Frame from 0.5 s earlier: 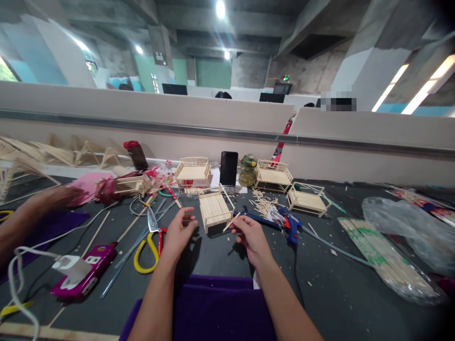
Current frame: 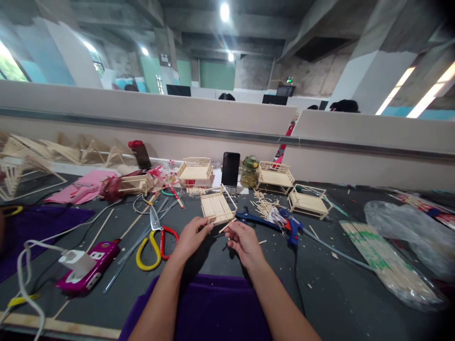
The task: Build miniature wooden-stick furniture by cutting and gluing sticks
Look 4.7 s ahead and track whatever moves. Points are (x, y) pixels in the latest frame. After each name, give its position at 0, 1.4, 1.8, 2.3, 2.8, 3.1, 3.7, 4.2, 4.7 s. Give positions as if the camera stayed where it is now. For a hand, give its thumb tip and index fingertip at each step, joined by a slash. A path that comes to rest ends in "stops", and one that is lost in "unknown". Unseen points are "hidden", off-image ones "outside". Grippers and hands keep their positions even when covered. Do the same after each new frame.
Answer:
left hand: (213, 226)/(216, 219) (210, 212)/(212, 211) stops

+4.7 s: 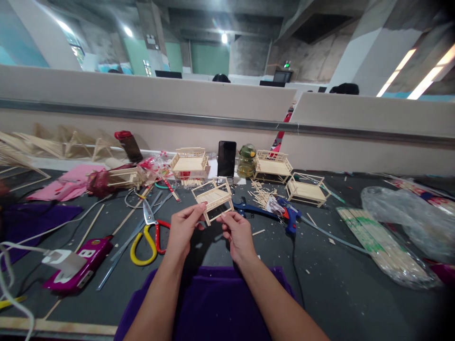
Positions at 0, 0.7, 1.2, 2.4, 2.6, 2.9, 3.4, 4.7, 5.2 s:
right hand: (222, 214)/(223, 217) (222, 214)/(224, 217) (222, 214)/(223, 217) (222, 214)/(224, 217) (221, 213)/(223, 217) (221, 213)/(223, 217) (222, 214)/(223, 211) (223, 214)/(226, 211) (222, 214)/(233, 208)

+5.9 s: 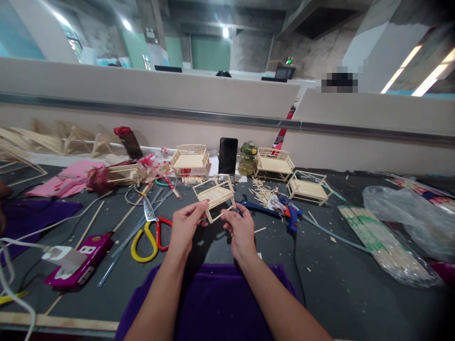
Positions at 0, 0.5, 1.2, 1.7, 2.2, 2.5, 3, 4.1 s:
right hand: (224, 211)/(237, 205) (224, 211)/(230, 207) (220, 213)/(221, 213) (220, 213)/(221, 214) (220, 213)/(221, 213) (221, 213)/(222, 213) (220, 213)/(222, 213) (239, 208)/(239, 199)

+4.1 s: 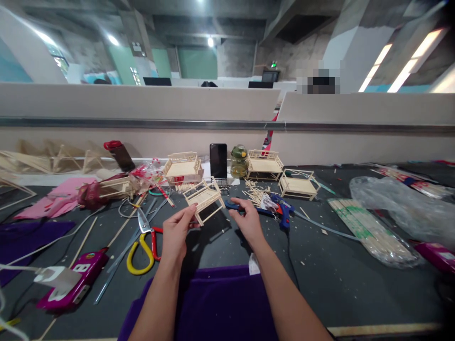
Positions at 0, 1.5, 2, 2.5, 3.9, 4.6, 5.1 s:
miniature wooden-stick bench frame: (205, 199) (186, 190) (161, 187) (158, 189) (175, 188) (172, 187) (175, 189)
short wooden stick: (211, 215) (182, 213) (157, 214) (152, 218) (172, 213) (169, 213) (172, 216)
scissors with red and yellow handles: (146, 234) (146, 234) hidden hidden hidden (212, 239) (229, 224)
left hand: (196, 207)/(197, 205) (172, 205)/(178, 200) (140, 208)/(150, 203) (133, 211)/(143, 204) (160, 205)/(164, 201) (156, 203)/(163, 200) (159, 206)/(165, 201)
right hand: (231, 211)/(231, 202) (201, 255)/(192, 247) unknown

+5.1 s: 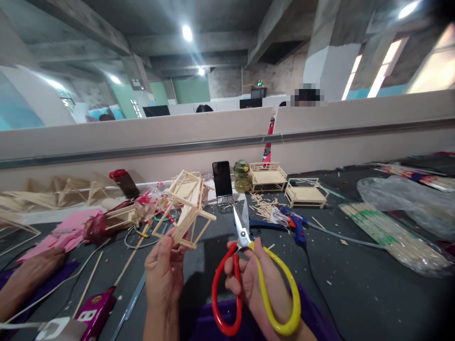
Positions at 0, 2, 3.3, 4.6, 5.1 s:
miniature wooden-stick bench frame: (185, 213) (166, 210) (210, 224) stops
short wooden stick: (185, 243) (173, 245) hidden hidden hidden
scissors with red and yellow handles: (245, 246) (184, 288) (162, 266) stops
left hand: (171, 235)/(176, 227) (150, 239)/(158, 231) (203, 240)/(205, 234) (201, 246)/(196, 228) (215, 246)/(206, 228)
right hand: (259, 234)/(227, 247) (188, 261)/(181, 264) unknown

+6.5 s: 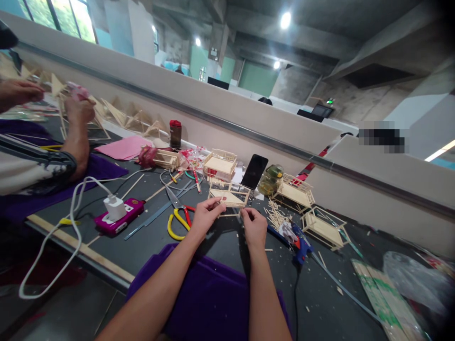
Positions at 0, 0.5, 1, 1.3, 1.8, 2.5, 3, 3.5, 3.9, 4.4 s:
miniature wooden-stick bench frame: (229, 198) (228, 198) (229, 199) (229, 199) (229, 198) (232, 196) (238, 202) (236, 202) stops
left hand: (227, 205)/(226, 198) (227, 205)/(226, 198) (227, 206)/(226, 198) (227, 205)/(226, 198) (222, 198)/(221, 192) (214, 196)/(214, 191) (217, 200)/(220, 199) (217, 202)/(216, 197) (218, 196)/(219, 200) (214, 193)/(221, 202)
right hand: (244, 210)/(241, 212) (245, 209)/(242, 212) (244, 211)/(241, 214) (247, 212)/(244, 215) (244, 209)/(240, 203) (266, 205)/(262, 199) (266, 204)/(258, 203) (263, 205)/(257, 206) (260, 207)/(255, 207) (256, 208)/(252, 206)

